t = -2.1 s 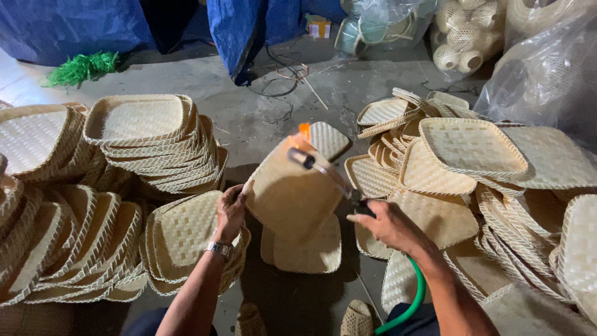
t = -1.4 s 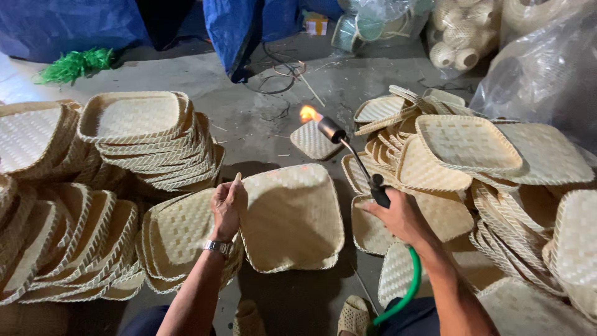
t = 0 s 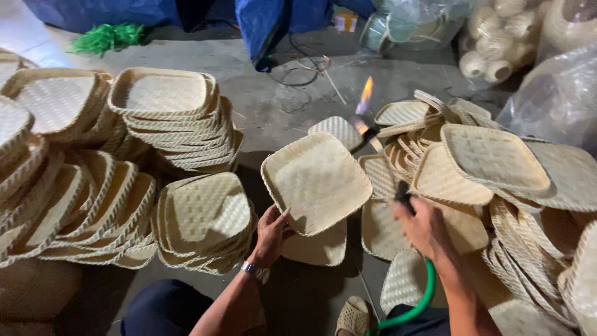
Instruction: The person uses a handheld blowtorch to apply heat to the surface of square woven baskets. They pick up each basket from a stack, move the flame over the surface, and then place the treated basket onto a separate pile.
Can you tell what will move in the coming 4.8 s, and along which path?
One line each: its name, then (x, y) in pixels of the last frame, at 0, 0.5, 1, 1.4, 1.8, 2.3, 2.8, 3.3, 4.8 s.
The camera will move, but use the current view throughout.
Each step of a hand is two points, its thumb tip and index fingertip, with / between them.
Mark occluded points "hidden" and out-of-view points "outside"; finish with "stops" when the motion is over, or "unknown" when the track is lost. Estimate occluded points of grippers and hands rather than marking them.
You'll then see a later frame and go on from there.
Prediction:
blowtorch with green hose: (387, 164) (356, 175) (360, 174) (361, 179) (352, 188) (348, 198) (329, 186) (375, 174) (330, 189)
square woven basket tray: (315, 183) (306, 187) (295, 178) (286, 168) (280, 163) (270, 149) (273, 166) (262, 181) (277, 174)
left hand: (288, 210)/(291, 204) (279, 211)/(277, 201) (261, 201)/(261, 188) (252, 195)/(252, 180) (248, 192)/(247, 176) (237, 184)/(235, 163) (238, 187)/(237, 162) (265, 198)/(264, 176) (234, 166)/(238, 177)
right hand: (390, 205)/(395, 215) (364, 209)/(373, 220) (371, 208)/(378, 221) (375, 214)/(384, 227) (370, 222)/(379, 229) (369, 231)/(359, 224) (351, 220)/(353, 220) (389, 211)/(394, 222) (361, 225)/(356, 226)

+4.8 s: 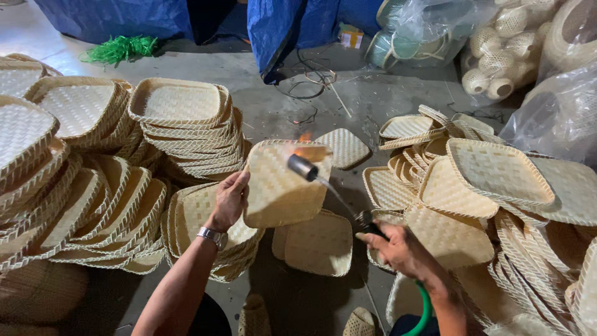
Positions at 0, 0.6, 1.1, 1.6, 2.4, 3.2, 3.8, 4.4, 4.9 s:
blowtorch with green hose: (340, 199) (327, 211) (320, 221) (326, 221) (344, 208) (363, 195) (325, 209) (376, 179) (387, 182)
square woven basket tray: (287, 183) (282, 177) (262, 165) (236, 153) (240, 148) (251, 172) (263, 181) (215, 199) (207, 216)
left hand: (245, 173)/(249, 184) (246, 175)/(258, 169) (227, 170)/(236, 161) (197, 168)/(201, 159) (192, 168)/(198, 156) (195, 175)/(208, 166) (212, 173)/(225, 168) (242, 223)/(248, 215) (233, 260)/(225, 242)
right hand: (370, 236)/(365, 237) (355, 245)/(351, 238) (353, 257)/(352, 249) (356, 256)/(354, 243) (375, 243)/(370, 246) (393, 230)/(398, 246) (359, 236)/(357, 236) (397, 220)/(403, 231) (410, 225)/(415, 237)

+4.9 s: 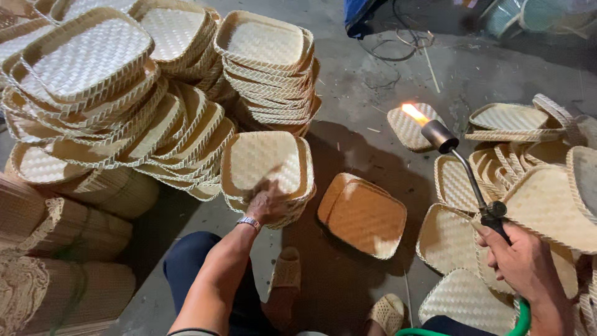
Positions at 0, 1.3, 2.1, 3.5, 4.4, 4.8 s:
blowtorch with green hose: (468, 174) (509, 192) (486, 189) (436, 170) (428, 148) (373, 127)
square woven basket tray: (367, 219) (367, 219) (366, 200) (341, 112) (336, 135) (340, 137)
left hand: (280, 210)/(276, 191) (349, 241)/(345, 232) (337, 219)/(333, 216) (289, 130)/(291, 127) (290, 138)/(293, 134) (295, 137)/(298, 134)
right hand: (482, 228)/(484, 243) (510, 244)/(508, 253) (486, 237)/(501, 247) (446, 220)/(445, 223) (440, 186)/(448, 200) (394, 166)/(396, 161)

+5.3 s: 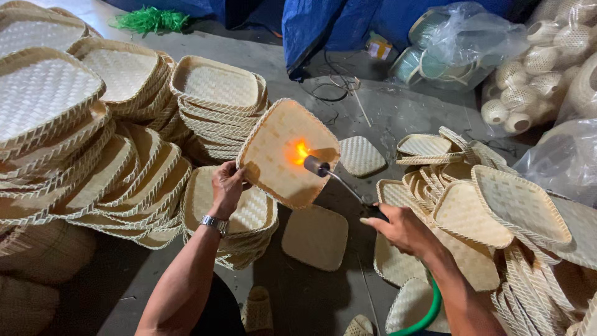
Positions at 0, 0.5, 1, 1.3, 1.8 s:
blowtorch with green hose: (347, 188) (346, 169) (405, 164) (419, 160) (385, 176)
square woven basket tray: (288, 153) (293, 155) (320, 160) (340, 165) (329, 239)
left hand: (244, 167)/(246, 164) (249, 171)/(249, 169) (273, 190)/(276, 191) (298, 203)/(294, 203) (295, 193)/(295, 180)
right hand: (368, 222)/(375, 220) (362, 209)/(363, 203) (376, 201)/(382, 213) (385, 204)/(390, 209) (389, 230)/(398, 232)

